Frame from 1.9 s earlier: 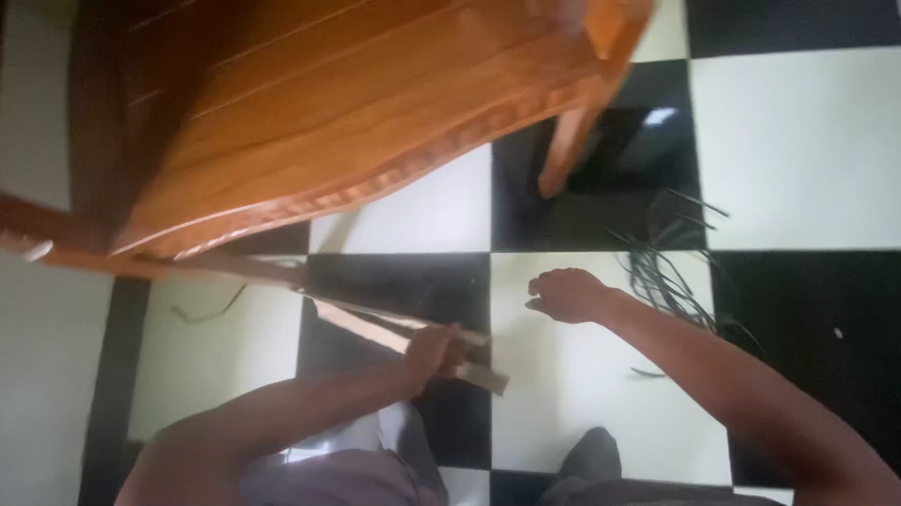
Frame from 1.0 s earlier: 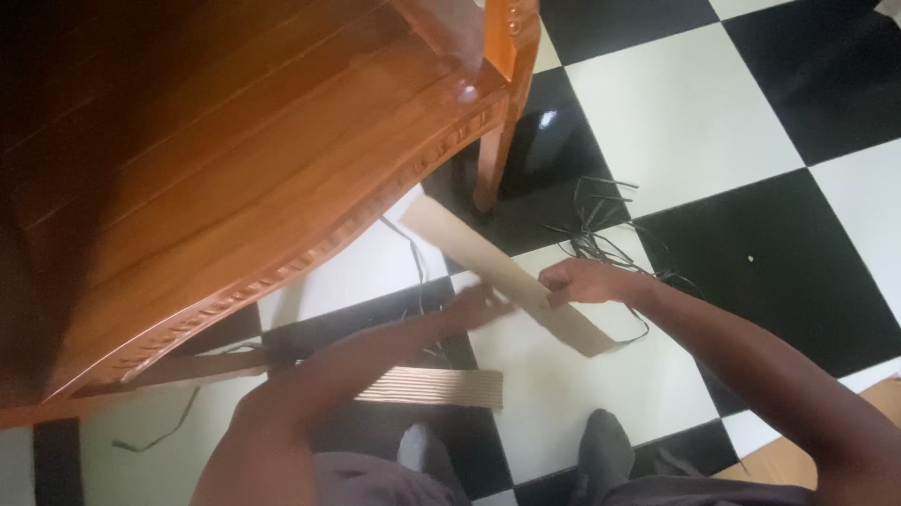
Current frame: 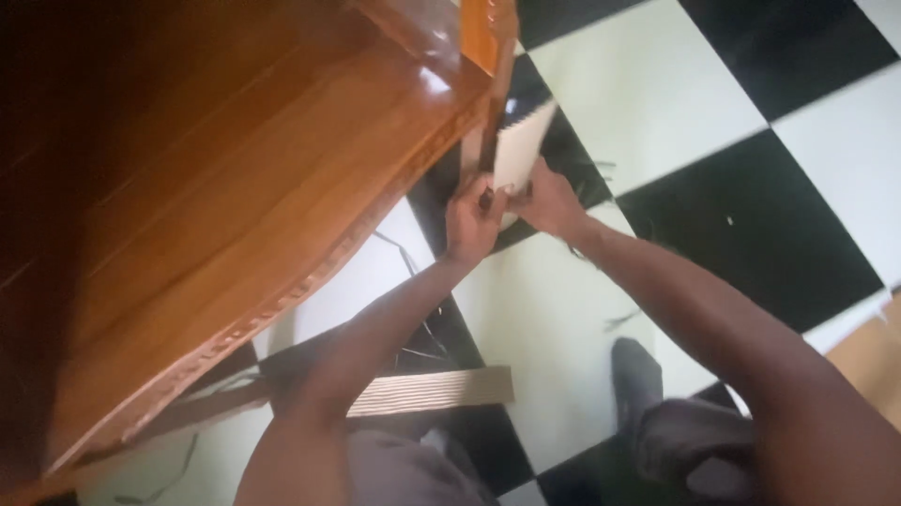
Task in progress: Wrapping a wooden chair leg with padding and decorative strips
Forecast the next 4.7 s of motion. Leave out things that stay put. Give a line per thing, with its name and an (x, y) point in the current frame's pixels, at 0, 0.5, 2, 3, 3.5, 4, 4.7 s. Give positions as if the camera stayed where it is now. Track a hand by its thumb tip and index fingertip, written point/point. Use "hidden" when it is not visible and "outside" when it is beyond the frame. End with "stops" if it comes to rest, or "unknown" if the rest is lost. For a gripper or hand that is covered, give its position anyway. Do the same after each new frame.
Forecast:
corrugated cardboard strip: (517, 166) (513, 130) (490, 117) (486, 128) (487, 142) (491, 135) (493, 130)
black plastic tie strip: (587, 164) (587, 164) (587, 164) (587, 164) (572, 157) (595, 119) (592, 83)
left hand: (508, 191)/(501, 194) (514, 157)/(509, 161) (509, 139)/(472, 142) (512, 132)/(486, 126) (512, 144)/(488, 136) (525, 134)/(496, 129) (530, 131)/(500, 126)
right hand: (494, 198)/(526, 164) (498, 171)/(522, 148) (490, 148)/(504, 120) (585, 193)/(597, 197) (599, 204)/(607, 209) (626, 155)/(629, 158) (602, 59)/(593, 83)

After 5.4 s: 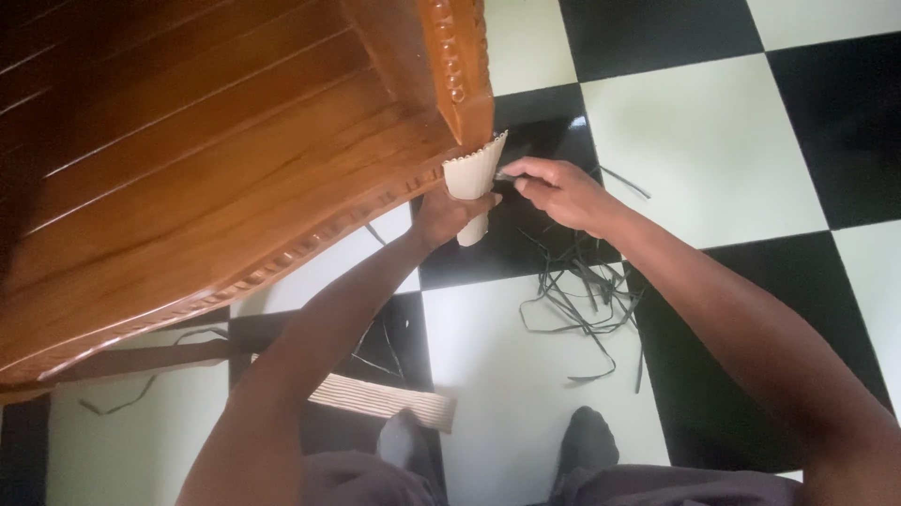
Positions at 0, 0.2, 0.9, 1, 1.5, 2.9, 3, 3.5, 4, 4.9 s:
black plastic tie strip: (518, 179) (519, 185) (509, 211) (504, 178) (504, 181) (456, 195) (455, 197) (479, 209) (484, 212) (488, 194)
left hand: (502, 202)/(483, 174) (503, 198)/(477, 172) (506, 194)/(474, 168) (506, 195)/(482, 167) (511, 194)/(480, 159) (445, 207)/(435, 215) (443, 208)/(436, 201) (480, 185)/(485, 197) (482, 184)/(482, 196) (478, 197)/(484, 205)
right hand: (522, 181)/(501, 175) (538, 185)/(520, 183) (504, 184)/(503, 176) (509, 174)/(504, 171) (489, 189)/(492, 181) (459, 190)/(491, 187) (462, 186)/(491, 187) (472, 193)/(490, 187) (521, 171)/(519, 173) (502, 198)/(505, 209)

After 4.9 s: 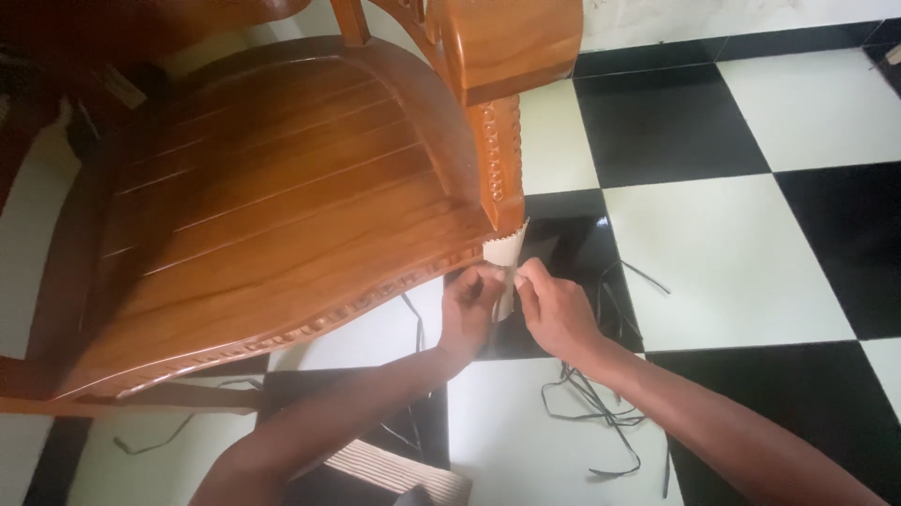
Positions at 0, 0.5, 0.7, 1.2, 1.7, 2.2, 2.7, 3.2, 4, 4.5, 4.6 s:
right hand: (520, 279)/(523, 289) (511, 301)/(515, 315) (513, 307)/(522, 323) (506, 270)/(514, 274) (507, 264)/(510, 273) (510, 277)/(505, 279) (504, 277)/(504, 285) (503, 278)/(506, 288) (504, 275)/(505, 275) (507, 273)/(502, 279) (505, 278)/(500, 281)

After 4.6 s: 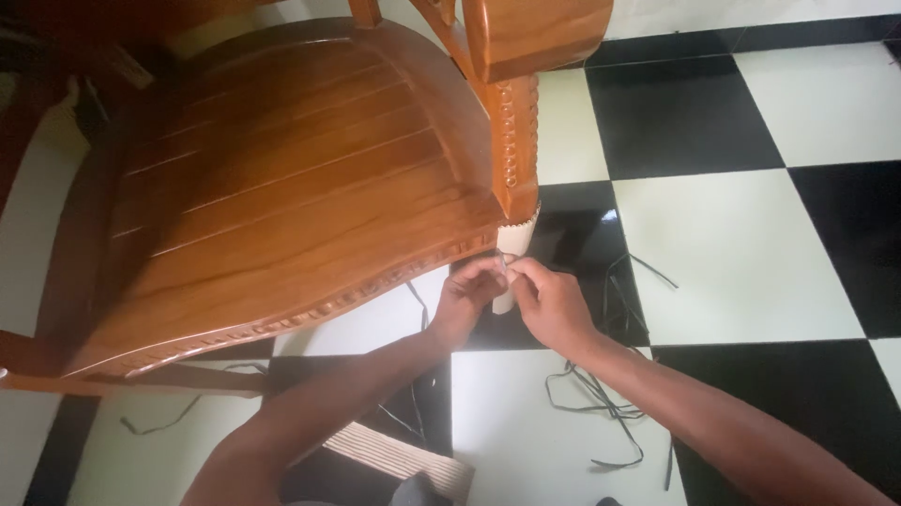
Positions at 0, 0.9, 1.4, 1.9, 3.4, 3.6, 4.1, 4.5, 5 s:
left hand: (501, 276)/(508, 270) (506, 282)/(511, 280) (506, 286)/(507, 288) (487, 275)/(487, 301) (521, 274)/(503, 295) (519, 268)/(503, 297) (492, 263)/(508, 279) (505, 271)/(513, 276) (520, 257)/(517, 277)
right hand: (514, 275)/(508, 278) (518, 276)/(517, 287) (516, 278)/(518, 287) (512, 277)/(515, 290) (541, 256)/(538, 259) stops

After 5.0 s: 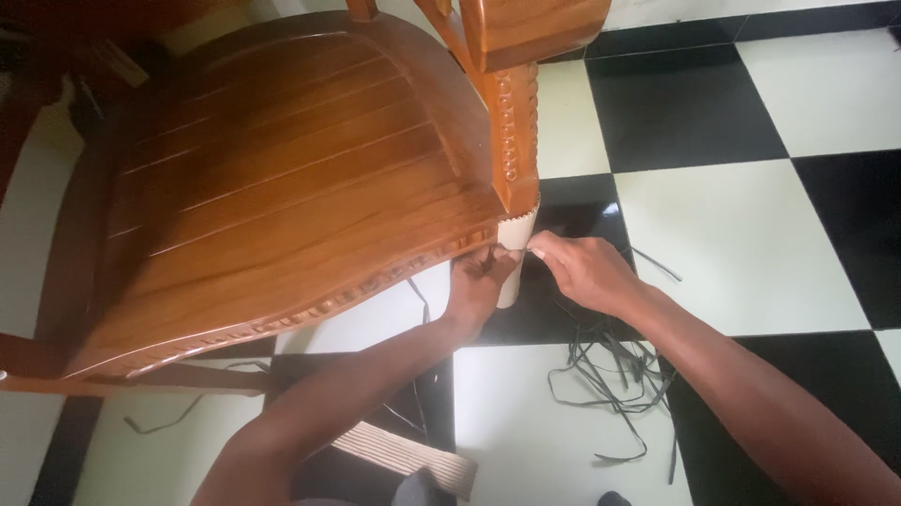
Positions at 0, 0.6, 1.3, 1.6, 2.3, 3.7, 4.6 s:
left hand: (515, 251)/(513, 270) (510, 264)/(521, 271) (523, 283)/(532, 280) (522, 287)/(530, 286) (517, 285)/(511, 278) (512, 263)/(517, 264) (509, 266)/(507, 268)
right hand: (539, 247)/(538, 254) (540, 257)/(541, 264) (523, 273)/(529, 262) (520, 270)/(525, 269) (528, 268)/(520, 268) (529, 262)/(524, 263) (545, 246)/(552, 255)

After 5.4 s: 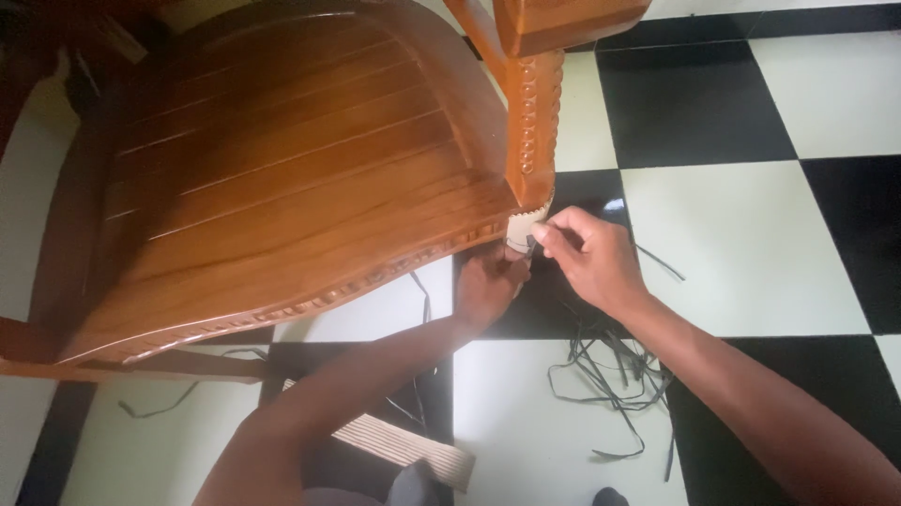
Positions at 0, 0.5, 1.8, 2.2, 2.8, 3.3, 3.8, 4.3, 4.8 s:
black plastic tie strip: hidden hidden (559, 310) (530, 311) (544, 305) (545, 286) (537, 290) (516, 262) (507, 285)
left hand: (524, 274)/(529, 274) (522, 268)/(519, 277) (507, 334)/(505, 344) (523, 325)/(528, 299) (498, 305)/(496, 317) (475, 281)/(477, 276) (483, 252)/(491, 248) (467, 261)/(466, 243) (489, 284)/(492, 283)
right hand: (541, 230)/(544, 241) (612, 173)/(597, 160) (571, 329)/(563, 321) (538, 310)/(529, 303) (579, 299)/(582, 304) (593, 271)/(598, 277) (521, 236)/(514, 242) (531, 249)/(535, 264) (523, 279)/(517, 287)

